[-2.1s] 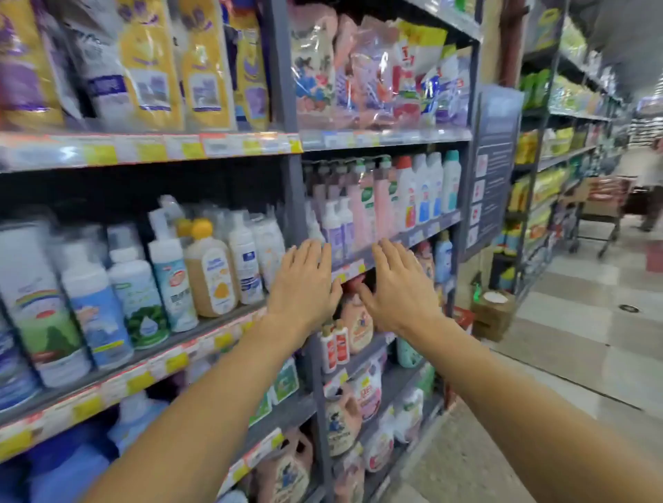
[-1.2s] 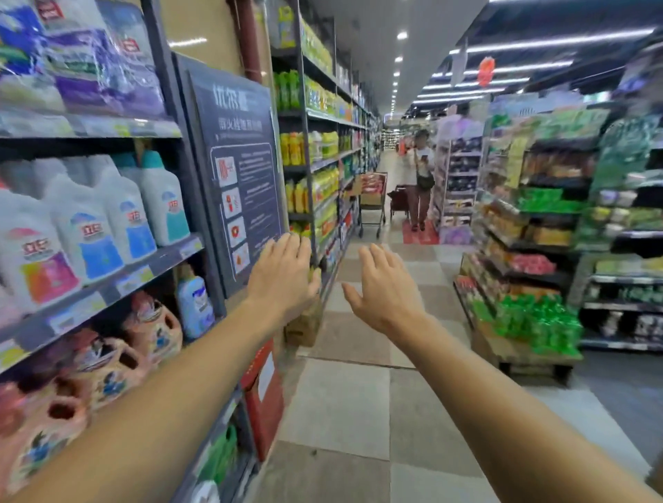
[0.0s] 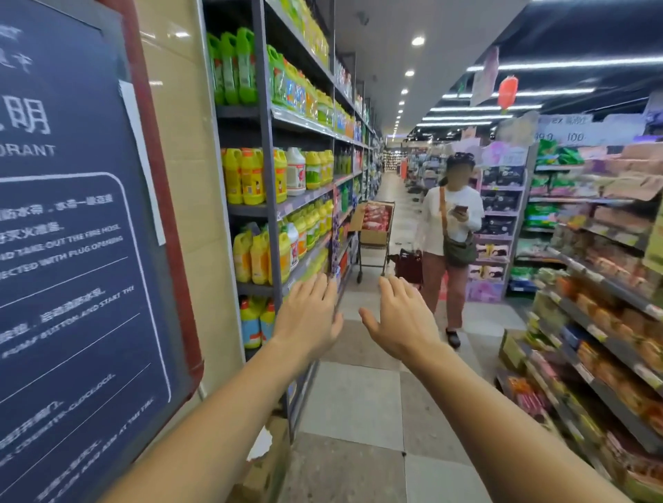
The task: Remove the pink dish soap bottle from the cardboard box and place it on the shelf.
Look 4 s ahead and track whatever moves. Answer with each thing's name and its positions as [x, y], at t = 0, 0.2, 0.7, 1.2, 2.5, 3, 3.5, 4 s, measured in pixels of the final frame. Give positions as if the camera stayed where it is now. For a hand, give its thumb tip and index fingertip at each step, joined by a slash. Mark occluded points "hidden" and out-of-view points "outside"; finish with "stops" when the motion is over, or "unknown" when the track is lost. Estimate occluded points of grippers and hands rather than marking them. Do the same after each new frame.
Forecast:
left hand: [344, 307]/[336, 271] [336, 276]/[330, 251] [345, 230]/[342, 216] [359, 211]/[356, 202] [387, 202]/[383, 199] [383, 203]/[380, 201] [382, 202]/[378, 201] [374, 205]/[370, 206]
right hand: [361, 307]/[380, 286] [353, 281]/[368, 265] [353, 237]/[363, 231] [369, 214]/[376, 210] [392, 204]/[396, 203] [390, 203]/[392, 202] [384, 202]/[386, 201] [377, 205]/[376, 205]

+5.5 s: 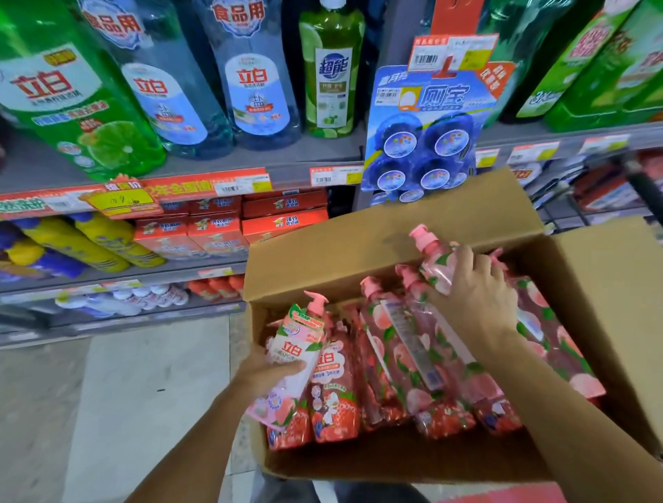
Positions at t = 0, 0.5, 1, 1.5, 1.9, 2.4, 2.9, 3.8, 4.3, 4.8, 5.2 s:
pink dish soap pump bottle: [287, 367] [304, 369] [314, 299] outside hidden hidden hidden hidden hidden hidden hidden
pink dish soap pump bottle: [456, 280] [462, 277] [440, 243] outside hidden hidden hidden hidden hidden hidden hidden
left hand: [307, 370]/[283, 360] [330, 350]/[303, 346] [335, 283]/[295, 260] outside unknown
right hand: [415, 283]/[465, 256] [426, 284]/[475, 265] [426, 219]/[442, 206] outside/[84, 248] unknown

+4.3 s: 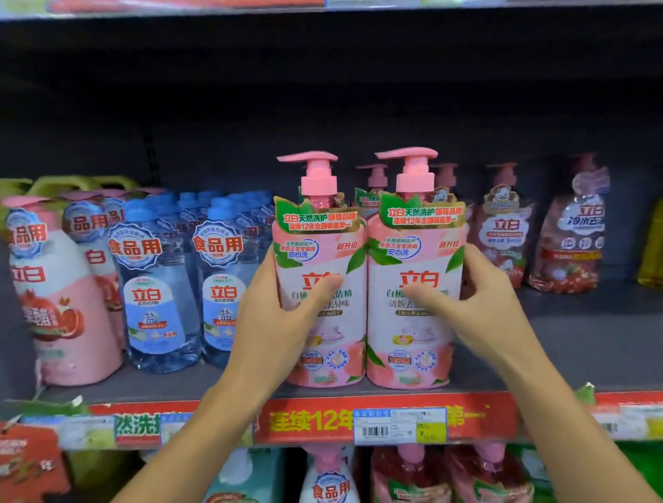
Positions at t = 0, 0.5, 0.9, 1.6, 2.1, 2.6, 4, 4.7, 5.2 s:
pink dish soap pump bottle: [320, 288] [324, 288] [325, 276] [322, 253] [322, 250] [322, 251] [322, 251] [322, 251] hidden
pink dish soap pump bottle: [414, 286] [422, 289] [422, 284] [423, 284] [425, 284] [418, 277] [382, 246] [381, 268] hidden
left hand: [336, 280]/[318, 249] [372, 341]/[300, 275] [369, 314]/[282, 255] [343, 285]/[289, 240] [341, 287]/[284, 241] [362, 342]/[322, 373] [356, 361]/[322, 382] [491, 455]/[492, 398] outside
right hand: [404, 289]/[421, 252] [383, 331]/[429, 257] [388, 322]/[425, 256] [387, 319]/[427, 268] [388, 321]/[431, 277] [389, 321]/[429, 287] [368, 280]/[402, 269] [517, 433]/[510, 393] outside

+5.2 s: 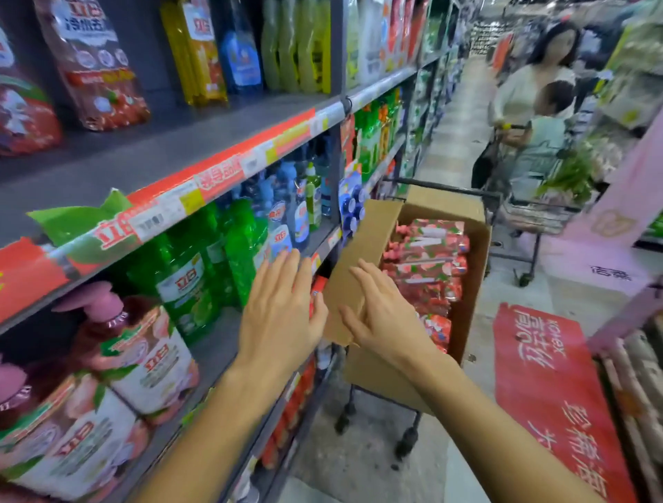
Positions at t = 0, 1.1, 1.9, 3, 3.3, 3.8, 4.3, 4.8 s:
pink dish soap pump bottle: [425, 272] [425, 272] [425, 272] [422, 273] [421, 266] [404, 241] [398, 237] [399, 275]
pink dish soap pump bottle: [427, 252] [427, 252] [427, 252] [435, 244] [437, 239] [422, 227] [418, 220] [406, 247]
left hand: [312, 295]/[298, 265] [412, 271]/[399, 262] [420, 259]/[407, 266] [425, 264]/[418, 273] [425, 262]/[406, 266] [392, 235]/[392, 236] [392, 222]/[379, 237] [368, 269]/[387, 256]
right hand: [341, 305]/[351, 268] [437, 275]/[440, 265] [429, 234]/[434, 237] [436, 242]/[436, 245] [441, 240]/[437, 240] [426, 229]/[421, 230] [425, 223]/[413, 222] [430, 253]/[396, 256]

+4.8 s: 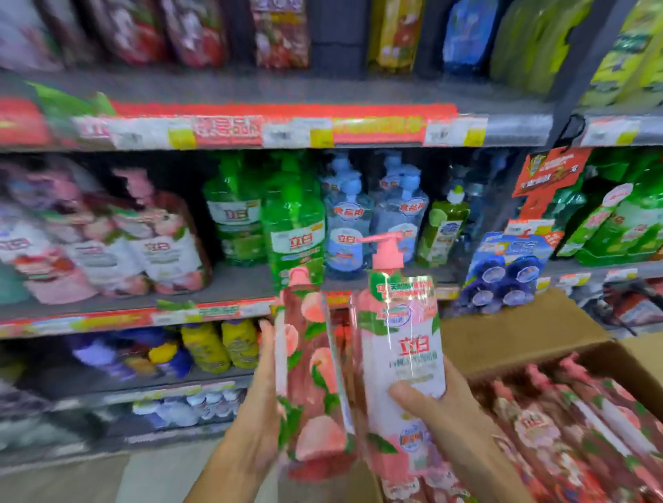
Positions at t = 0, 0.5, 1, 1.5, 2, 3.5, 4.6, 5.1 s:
pink dish soap pump bottle: [312, 379] [55, 410] outside outside outside outside outside outside
pink dish soap pump bottle: [401, 368] [218, 369] [51, 277] outside outside outside outside outside
left hand: [290, 332]/[318, 343] [43, 396]/[72, 334] outside outside outside outside outside outside
right hand: [393, 409]/[392, 365] [184, 406]/[219, 361] outside/[67, 269] outside/[13, 134] outside outside outside outside

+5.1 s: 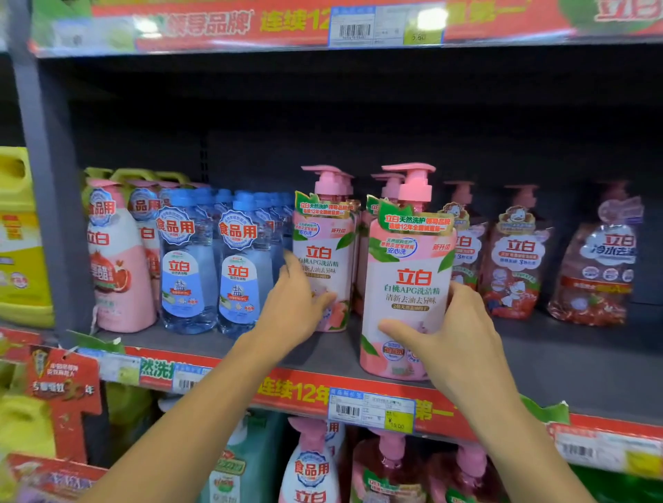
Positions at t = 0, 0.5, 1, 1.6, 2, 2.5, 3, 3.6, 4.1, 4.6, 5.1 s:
pink dish soap pump bottle: [407, 288] [396, 274] [387, 262] [386, 262] [386, 262] hidden hidden hidden hidden hidden hidden
left hand: [334, 291]/[295, 256] [360, 372]/[324, 356] [359, 373]/[321, 364] [394, 415]/[394, 371] outside unknown
right hand: [382, 327]/[425, 299] [370, 307]/[419, 288] [365, 295]/[412, 277] [435, 408]/[477, 379] outside unknown

